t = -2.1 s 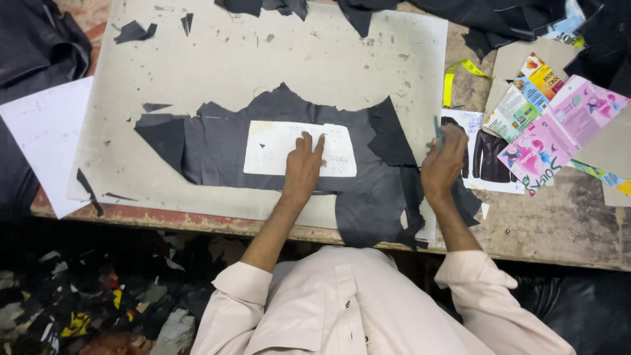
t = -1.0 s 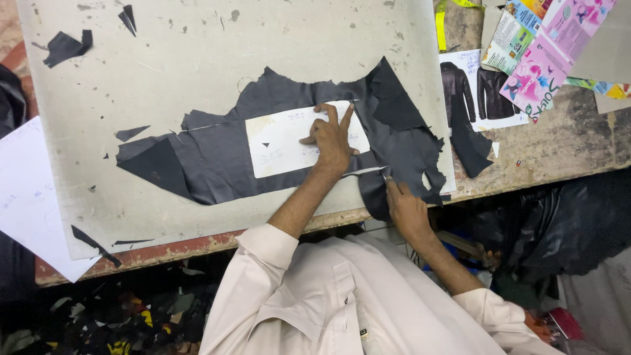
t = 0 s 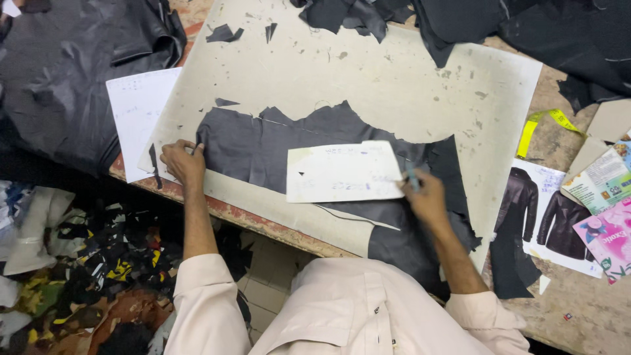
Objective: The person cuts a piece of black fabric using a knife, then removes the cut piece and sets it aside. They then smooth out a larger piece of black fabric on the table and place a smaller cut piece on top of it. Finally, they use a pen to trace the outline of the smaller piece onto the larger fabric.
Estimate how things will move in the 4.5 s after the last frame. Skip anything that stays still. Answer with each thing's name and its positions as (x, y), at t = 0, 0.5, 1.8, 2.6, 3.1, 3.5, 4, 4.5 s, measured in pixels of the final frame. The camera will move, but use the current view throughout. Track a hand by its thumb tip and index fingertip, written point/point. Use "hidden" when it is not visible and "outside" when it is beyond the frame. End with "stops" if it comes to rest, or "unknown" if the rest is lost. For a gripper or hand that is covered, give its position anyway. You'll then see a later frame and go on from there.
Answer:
teal cutting knife: (412, 177) (391, 203) (588, 214) (547, 243) (541, 240) outside outside outside
small white card template: (344, 173) (368, 190) (510, 172) (496, 190) (495, 183) outside outside outside
long cut black leather panel: (271, 158) (240, 171) (290, 176) outside outside stops
small pink printed pattern card: (609, 237) (609, 237) (609, 237) (609, 237) (609, 237) (609, 237) outside outside
small multicolored printed pattern card: (603, 179) (603, 179) (603, 179) (603, 179) (603, 179) (603, 179) (593, 167) (580, 183)
left hand: (203, 142)/(192, 144) (128, 153)/(119, 159) (257, 162)/(256, 154) outside (462, 29)/outside (437, 136)/(449, 130) (602, 197)/(610, 156) (614, 199)/(606, 157)
right hand: (400, 185)/(404, 181) (392, 210)/(386, 189) (565, 207)/(570, 212) (532, 234)/(532, 231) (527, 230)/(530, 227) outside outside outside

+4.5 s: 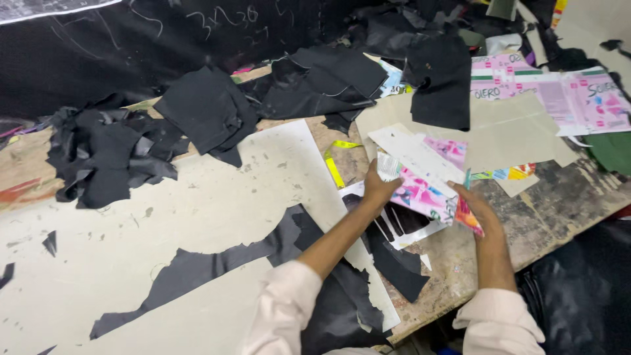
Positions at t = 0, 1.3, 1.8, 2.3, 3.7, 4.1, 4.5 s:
teal cutting knife: (467, 180) outside (425, 216) (374, 225) (433, 235) stops
small white card template: (416, 158) outside hidden hidden hidden hidden hidden
ragged black leather remnant: (320, 266) (320, 266) (320, 266) (320, 266) (282, 287) (86, 158) hidden
small pink printed pattern card: (426, 187) (614, 60) hidden hidden hidden hidden hidden
left hand: (407, 178)/(383, 153) outside/(397, 350) outside unknown
right hand: (444, 182)/(439, 183) outside (432, 223)/(425, 212) (377, 240)/(373, 226) (371, 317)/(363, 308) (435, 299)/(422, 288) (440, 249)/(429, 233)

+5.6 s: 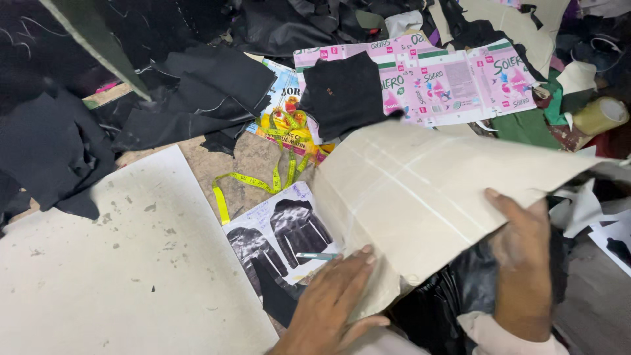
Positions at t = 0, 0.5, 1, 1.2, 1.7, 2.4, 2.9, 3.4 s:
long beige cardboard pattern: (434, 192) (473, 64) (435, 68) stops
large cardboard pattern with juice-print side: (288, 113) (288, 113) (288, 113) (408, 156) (398, 147) (389, 142) (381, 144) (490, 156)
left hand: (373, 309)/(368, 257) (338, 250)/(335, 224) (371, 174)/(382, 148) (371, 155)/(387, 129) (386, 165)/(388, 125) (366, 128)/(388, 104) (370, 119)/(381, 106) (355, 103)/(371, 85)
right hand: (487, 193)/(502, 163) (483, 98)/(511, 102) (410, 170)/(437, 159) (419, 152)/(443, 146) (422, 135)/(429, 140) (428, 123)/(427, 114) (394, 145)/(404, 135) (521, 209)/(552, 197)

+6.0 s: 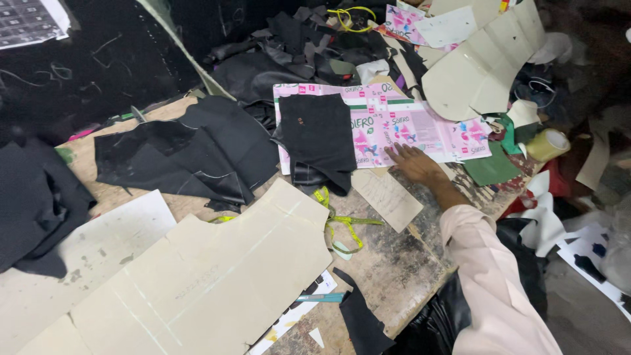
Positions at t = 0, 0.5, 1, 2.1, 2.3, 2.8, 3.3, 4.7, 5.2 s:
large cardboard pattern with juice-print side: hidden hidden (196, 300) (198, 308) (194, 308) (166, 302) (338, 184) (316, 226) (316, 226)
large pink Solero pattern sheet: (385, 123) (385, 128) (382, 92) (458, 77) (458, 77) (458, 77) (458, 77) hidden hidden
black leather panel with orange mark: (317, 136) (317, 136) (317, 136) (349, 152) (311, 100) (223, 170) hidden hidden hidden
small curved black leather scrap: (363, 320) (363, 320) (363, 320) (363, 320) (363, 320) (363, 320) (363, 320) (347, 319) outside
right hand: (391, 168)/(378, 143) (406, 140)/(429, 147) (403, 83)/(408, 92) (352, 104)/(359, 101) (273, 119)/(266, 98) (308, 264)/(280, 242) (388, 262)/(366, 242) (343, 335)/(345, 322) outside

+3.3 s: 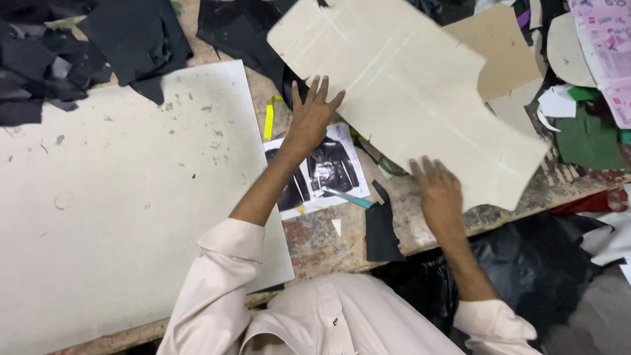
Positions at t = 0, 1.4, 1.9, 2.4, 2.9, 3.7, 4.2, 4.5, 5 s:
large cardboard pattern with juice-print side: (409, 94) (295, 177) stops
small curved black leather scrap: (381, 230) (369, 219) (95, 318) (17, 349) hidden hidden hidden hidden hidden
large black leather hide: hidden outside outside outside outside outside (106, 231) (101, 242) outside
right hand: (428, 186)/(414, 160) (363, 225)/(369, 213) (109, 309)/(86, 304) (1, 328)/outside outside outside (238, 302)/(247, 302) (233, 295)/(226, 303) outside

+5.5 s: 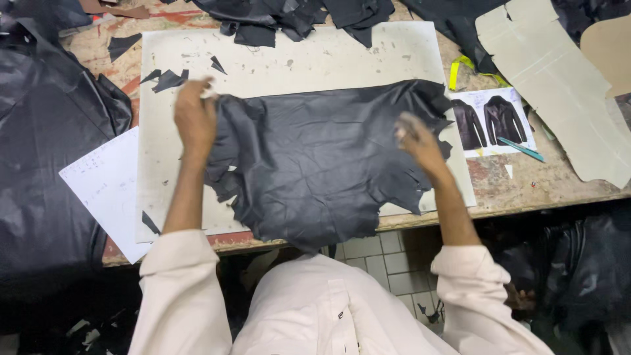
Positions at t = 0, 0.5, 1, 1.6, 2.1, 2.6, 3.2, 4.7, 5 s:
large black leather hide: (320, 158) (318, 162) (314, 155) (328, 191) (344, 258) outside (309, 104) (313, 95) (315, 94)
left hand: (217, 96)/(212, 78) (119, 194)/(90, 184) (377, 237)/(385, 234) (213, 205)/(235, 192) (218, 167)/(214, 160) unknown
right hand: (398, 132)/(399, 112) (415, 203)/(428, 202) (422, 166)/(425, 160) (472, 246)/(452, 219) (547, 184)/(544, 170) (531, 38)/(522, 28) (389, 174)/(381, 160) (263, 162)/(264, 128) (227, 246)/(202, 217)

